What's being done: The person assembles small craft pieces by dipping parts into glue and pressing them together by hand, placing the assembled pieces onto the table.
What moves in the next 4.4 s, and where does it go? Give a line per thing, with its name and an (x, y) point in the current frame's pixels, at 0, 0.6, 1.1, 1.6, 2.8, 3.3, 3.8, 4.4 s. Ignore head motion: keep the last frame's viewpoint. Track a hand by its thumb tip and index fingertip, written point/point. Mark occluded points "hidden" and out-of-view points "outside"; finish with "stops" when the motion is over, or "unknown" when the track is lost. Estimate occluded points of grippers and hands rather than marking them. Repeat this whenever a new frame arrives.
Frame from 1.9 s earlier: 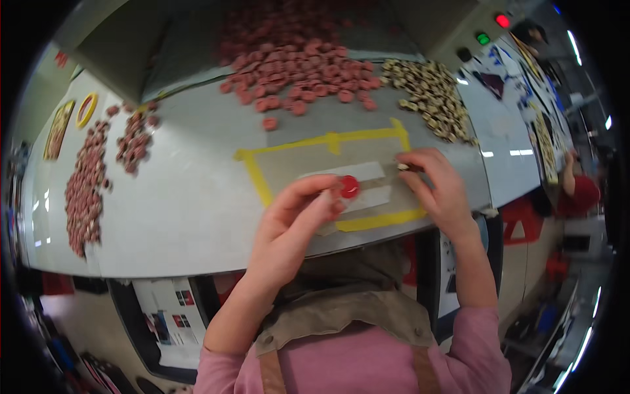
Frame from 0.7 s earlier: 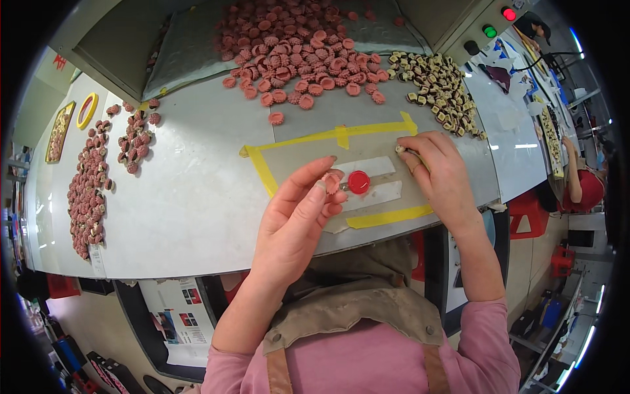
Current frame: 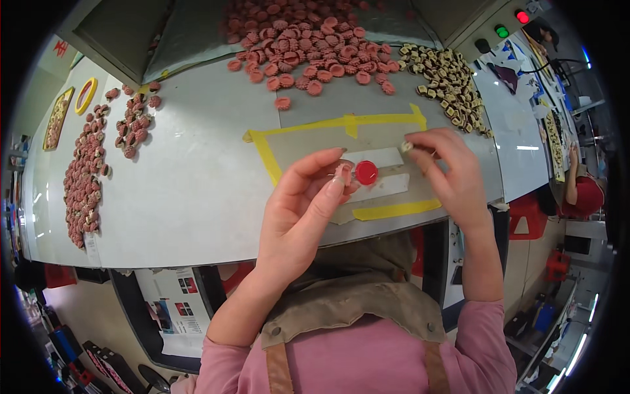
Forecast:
pink textured cap: (344, 174) (353, 177) (362, 181) (376, 203) (162, 107) stops
cream and brown figure piece: (407, 147) (371, 173) (380, 180) (406, 206) hidden hidden hidden hidden
pink textured cap: (282, 103) (282, 103) (282, 103) (282, 103) (264, 126) (340, 181) (337, 183) (366, 190)
cream and brown figure piece: hidden hidden hidden hidden (423, 158) (421, 161) (376, 177) (382, 191)
left hand: (335, 182)/(339, 153) (352, 189)/(352, 161) (365, 191)/(366, 170) (404, 218)/(390, 163) (273, 128)/(276, 114) (332, 181)/(341, 160) (337, 191)/(340, 164) (368, 207)/(365, 184)
right hand: (418, 156)/(415, 142) (383, 182)/(378, 165) (385, 188)/(387, 169) (389, 216)/(399, 190) (429, 169)/(429, 155) (429, 170)/(428, 155) (385, 184)/(383, 169) (386, 202)/(383, 184)

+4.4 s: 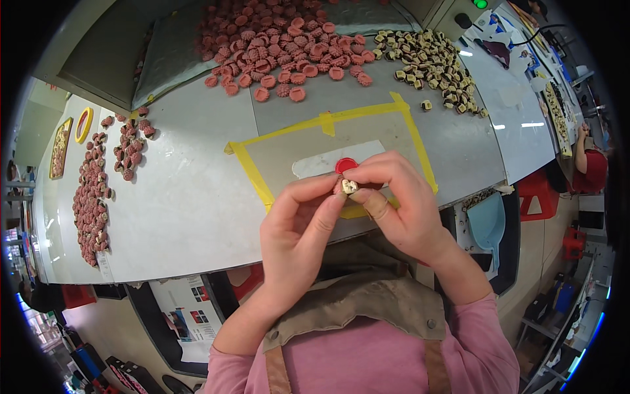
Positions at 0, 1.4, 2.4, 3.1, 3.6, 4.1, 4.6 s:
pink textured cap: (340, 186) (155, 135) stops
pink textured cap: (297, 95) (297, 95) hidden (291, 172) (295, 177) (309, 179) (329, 169)
cream and brown figure piece: hidden hidden (421, 154) (391, 143) (351, 163) (344, 156) (339, 168)
left hand: (337, 204)/(333, 181) (219, 140)/(222, 106) (299, 179)/(305, 159) (274, 175)/(285, 153) (283, 182)/(289, 158) (300, 187)/(304, 164) (323, 181)/(323, 161)
right hand: (356, 197)/(350, 179) (426, 111)/(426, 102) (424, 166)/(422, 146) (409, 146)/(406, 133) (365, 170)/(358, 153) (362, 164)/(352, 151) (346, 177)/(343, 159)

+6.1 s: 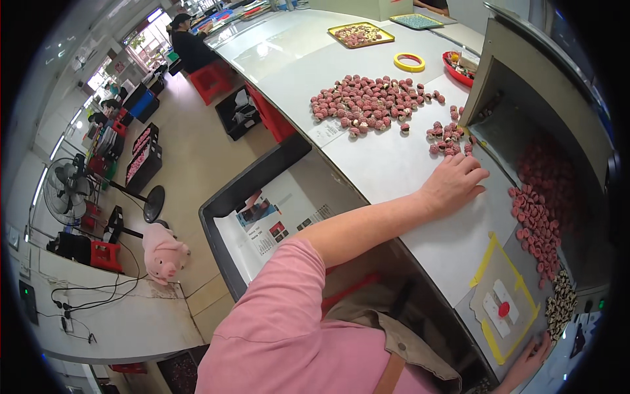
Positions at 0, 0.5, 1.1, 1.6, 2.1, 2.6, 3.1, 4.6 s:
cream and brown figure piece: hidden hidden hidden hidden (533, 348) (535, 345) (535, 346) (530, 326)
left hand: (476, 192)/(483, 179) (465, 188)/(477, 175) (454, 168)/(468, 161) (460, 154)/(462, 149) (461, 157)/(459, 150) (465, 159)/(462, 152) (460, 159)/(459, 151) (498, 278)/(504, 265)
right hand: (539, 340)/(550, 331) (535, 344)/(546, 340) (533, 341)/(542, 339) (531, 346)/(537, 341) (531, 350)/(537, 343) (533, 349)/(539, 342) (533, 350)/(541, 342) (524, 334)/(533, 325)

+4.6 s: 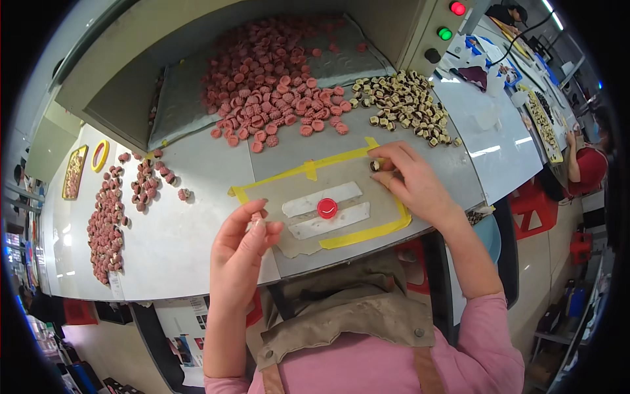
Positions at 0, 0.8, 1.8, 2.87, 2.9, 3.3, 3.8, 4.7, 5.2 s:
pink textured cap: (257, 221) (297, 215) (306, 219) (334, 239) (333, 239) hidden hidden hidden hidden
cream and brown figure piece: (375, 165) (377, 172) (317, 220) (341, 241) (340, 241) hidden hidden hidden hidden
left hand: (257, 222)/(257, 200) (287, 224)/(294, 202) (303, 231)/(304, 209) (344, 252)/(329, 211) (346, 251)/(333, 211) (196, 180)/(193, 172) (255, 143)/(254, 130) (264, 176)/(268, 161) (285, 225)/(292, 201)
right hand: (381, 176)/(377, 160) (387, 174)/(380, 164) (326, 226)/(322, 214) (338, 247)/(334, 229) (340, 246)/(336, 228) (423, 194)/(422, 194) (397, 134)/(393, 122) (384, 191)/(376, 180) (382, 188)/(376, 177)

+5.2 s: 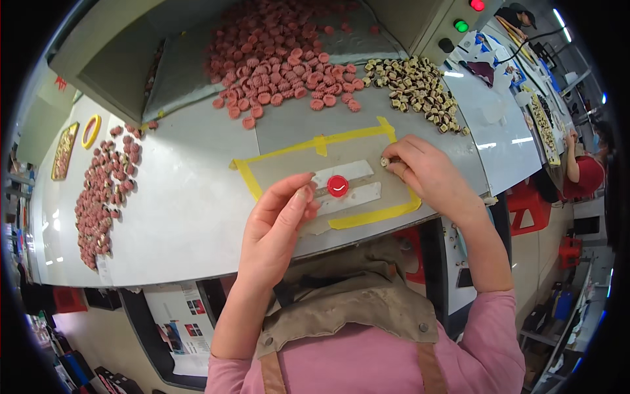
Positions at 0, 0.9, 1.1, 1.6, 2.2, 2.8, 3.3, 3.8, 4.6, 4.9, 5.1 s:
pink textured cap: (306, 193) (293, 193) (298, 191) (326, 191) (342, 206) (219, 160) hidden hidden (134, 154) stops
cream and brown figure piece: (385, 162) (343, 186) (341, 185) (332, 197) (341, 213) hidden hidden hidden hidden hidden hidden
left hand: (299, 198)/(306, 173) (292, 203)/(301, 181) (290, 202)/(299, 181) (317, 213)/(316, 195) (338, 221)/(319, 185) (219, 169)/(216, 157) (244, 127)/(243, 123) (240, 127)/(237, 124) (249, 129)/(249, 120) (264, 137)/(263, 126) (260, 123)/(259, 112)
right hand: (395, 168)/(390, 156) (353, 192)/(351, 182) (353, 190)/(350, 180) (337, 209)/(337, 192) (337, 220)/(337, 201) (394, 144)/(391, 121) (403, 104)/(399, 97) (410, 107)/(407, 99) (401, 114)/(398, 108) (411, 145)/(405, 134) (414, 165)/(410, 154)

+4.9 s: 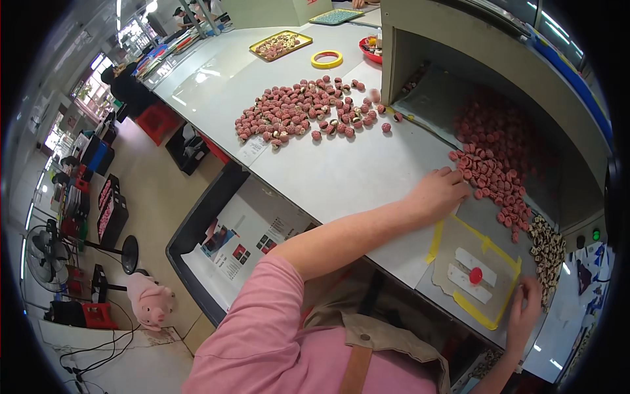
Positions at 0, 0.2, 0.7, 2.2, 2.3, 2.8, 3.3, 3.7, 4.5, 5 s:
pink textured cap: hidden hidden (462, 227) (465, 239) (462, 239) (463, 239) (454, 235) (448, 228) (450, 250) (458, 252)
cream and brown figure piece: hidden hidden hidden (514, 276) (513, 273) (506, 275) (467, 257) (456, 248) (452, 255) (457, 258)
left hand: (459, 202)/(465, 195) (467, 193)/(471, 185) (449, 218)/(455, 211) (451, 231)/(459, 216) (450, 230)/(459, 219) (446, 236)/(459, 226) (440, 235)/(452, 224) (435, 229)/(447, 221) (442, 252)/(452, 246) (441, 255)/(451, 244)
right hand: (520, 291)/(523, 281) (511, 304)/(515, 296) (502, 289)/(510, 280) (507, 280)/(516, 275) (506, 279)/(516, 272) (505, 285)/(510, 276) (474, 265)/(478, 254) (457, 257)/(460, 248) (448, 263)/(458, 252) (453, 266)/(462, 256)

